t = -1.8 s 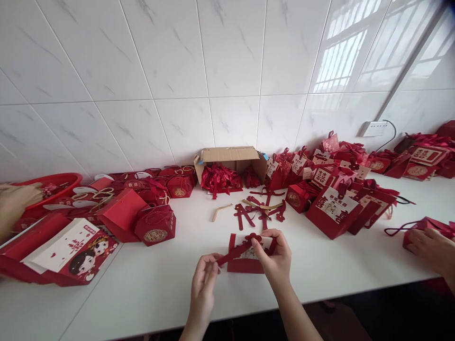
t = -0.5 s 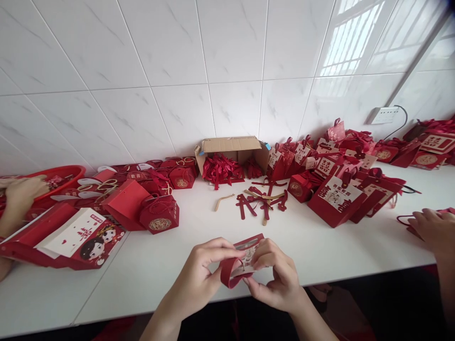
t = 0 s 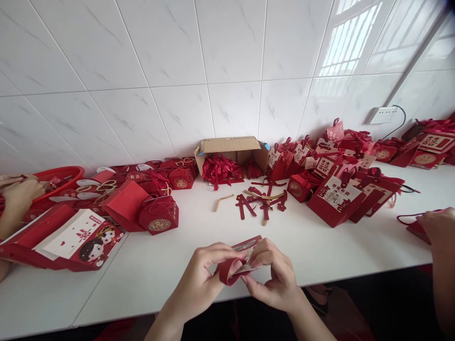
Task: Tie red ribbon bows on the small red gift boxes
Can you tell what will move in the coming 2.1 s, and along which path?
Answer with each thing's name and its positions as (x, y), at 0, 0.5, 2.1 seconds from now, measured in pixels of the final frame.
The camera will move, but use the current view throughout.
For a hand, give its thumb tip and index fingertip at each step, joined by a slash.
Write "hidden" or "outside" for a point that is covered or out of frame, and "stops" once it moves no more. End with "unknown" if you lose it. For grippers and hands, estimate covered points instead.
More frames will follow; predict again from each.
red ribbon strap: (227, 271) (233, 286) (230, 252)
left hand: (239, 264)/(250, 256) (234, 283)/(254, 266) (235, 251)/(222, 240)
right hand: (247, 275)/(253, 272) (250, 274)/(258, 271) (246, 257)/(255, 260)

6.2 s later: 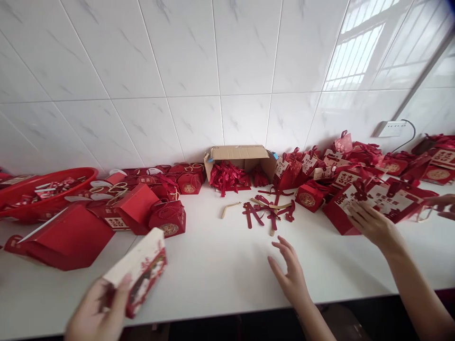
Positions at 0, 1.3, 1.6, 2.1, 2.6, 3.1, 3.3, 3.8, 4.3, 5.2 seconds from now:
red and cream gift box with cartoon couple: (141, 271) (250, 270) (241, 249) (234, 239) (234, 239) (234, 239) (234, 239) (234, 239) (234, 239) (248, 261)
red ribbon strap: hidden (283, 213) (283, 214) (269, 235) (267, 267) (263, 262) (262, 262) (258, 272) (257, 290) (248, 254)
left hand: (131, 272)/(125, 268) (244, 258)/(243, 262) (232, 237)/(231, 237) (279, 277)/(293, 265) (269, 273)/(274, 264) (257, 268)/(267, 264) (258, 267)/(265, 264) (257, 262)/(259, 271) (256, 276)/(256, 284) (243, 246)/(244, 248)
right hand: (272, 257)/(271, 244) (282, 216)/(278, 212) (278, 213)/(278, 216) (285, 247)/(285, 239) (276, 263)/(274, 259) (263, 261)/(271, 278) (264, 264)/(272, 277) (265, 272)/(262, 266) (261, 292)/(258, 288) (252, 256)/(250, 255)

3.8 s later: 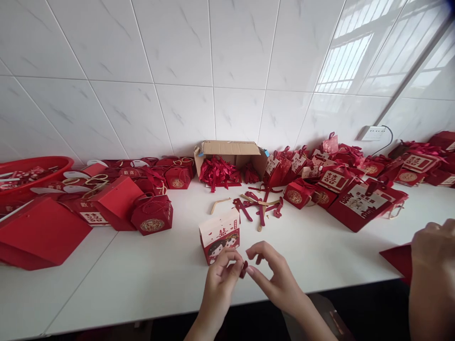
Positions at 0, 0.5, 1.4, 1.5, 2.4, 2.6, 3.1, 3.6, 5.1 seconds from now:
red and cream gift box with cartoon couple: (220, 237) (220, 237) (234, 258) (235, 261) (236, 260) (236, 261) (237, 261) (232, 271) (242, 272)
red ribbon strap: (243, 269) (241, 287) (234, 252) (233, 252) (235, 251) (235, 251) (224, 264) (206, 284) (221, 296)
left hand: (242, 259)/(244, 268) (241, 273)/(240, 282) (229, 244)/(230, 245) (231, 244)/(232, 247) (230, 244)/(234, 247) (232, 253)/(233, 250) (227, 262)/(213, 250) (194, 278)/(190, 265) (227, 287)/(234, 288)
right hand: (250, 269)/(248, 263) (245, 289)/(242, 285) (238, 254)/(236, 252) (237, 254)/(234, 252) (241, 251)/(237, 251) (241, 248)/(248, 229) (242, 255)/(251, 253) (237, 292)/(247, 288) (238, 292)/(249, 289)

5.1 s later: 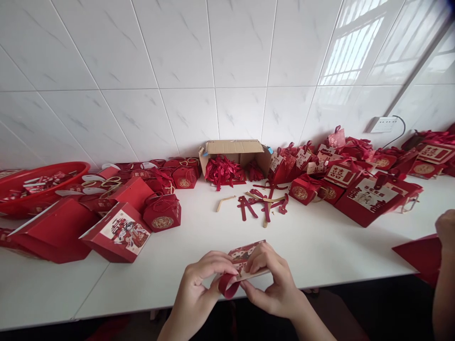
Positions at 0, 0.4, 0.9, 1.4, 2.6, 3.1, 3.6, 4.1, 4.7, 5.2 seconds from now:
red and cream gift box with cartoon couple: (246, 261) (244, 260) (245, 257) (247, 260) (319, 227) (344, 205) stops
red ribbon strap: (227, 284) (230, 290) (234, 290) (232, 277) (317, 210) hidden hidden hidden hidden hidden
red gift box with illustrated wedding panel: (119, 234) (119, 234) (119, 234) (119, 234) (119, 234) (162, 241) (204, 247) (245, 254) (243, 256) (228, 248)
left hand: (233, 276)/(240, 277) (237, 281)/(242, 285) (231, 291)/(240, 282) (237, 278)/(229, 265) (199, 247)/(190, 233) unknown
right hand: (243, 281)/(253, 277) (247, 283)/(253, 280) (248, 282)/(256, 281) (247, 280)/(254, 281) (326, 236)/(333, 230) (320, 234)/(326, 225) (263, 238)/(259, 229) (259, 236)/(255, 239) (280, 198)/(280, 198) unknown

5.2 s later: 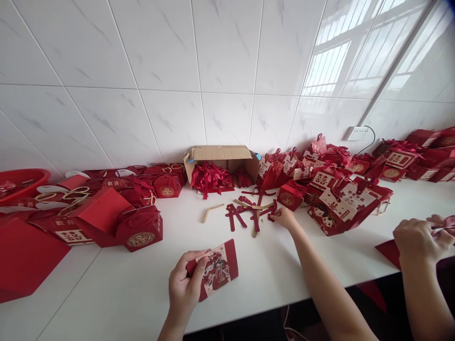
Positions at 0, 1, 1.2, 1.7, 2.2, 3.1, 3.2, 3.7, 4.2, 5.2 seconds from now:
red gift box with illustrated wedding panel: (215, 269) (216, 269) (217, 272) (222, 273) stops
red ribbon strap: hidden (274, 230) (276, 240) (295, 329) (281, 322) outside outside outside (283, 330) (247, 288)
left hand: (205, 257)/(204, 256) (205, 257)/(203, 254) (206, 261)/(205, 259) (212, 282)/(221, 279) (214, 310)/(235, 311) (208, 317)/(225, 321) (208, 319)/(225, 324) (207, 315)/(222, 321) (205, 279)/(197, 271) (209, 263)/(215, 260)

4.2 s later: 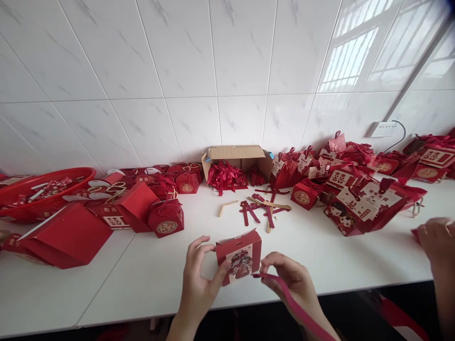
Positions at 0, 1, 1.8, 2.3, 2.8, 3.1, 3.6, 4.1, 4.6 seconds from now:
red gift box with illustrated wedding panel: (239, 258) (238, 258) (238, 269) (249, 314) (241, 303) (244, 281) stops
red ribbon strap: (293, 303) (261, 270) (265, 277) (271, 269) (256, 277) (253, 293) (252, 294) (258, 322) (263, 335)
left hand: (223, 260)/(216, 252) (226, 247)/(231, 245) (227, 253)/(232, 251) (219, 260)/(233, 264) (240, 270)/(249, 268) (239, 291)/(250, 283) (237, 295)/(250, 286) (234, 317)/(241, 290) (238, 314)/(231, 283)
right hand: (261, 280)/(260, 272) (240, 250)/(236, 248) (243, 257)/(243, 257) (246, 304)/(251, 286) (246, 309)/(253, 295) (246, 306)/(253, 300) (244, 306)/(251, 302) (250, 315)/(247, 310) (254, 324)/(250, 322)

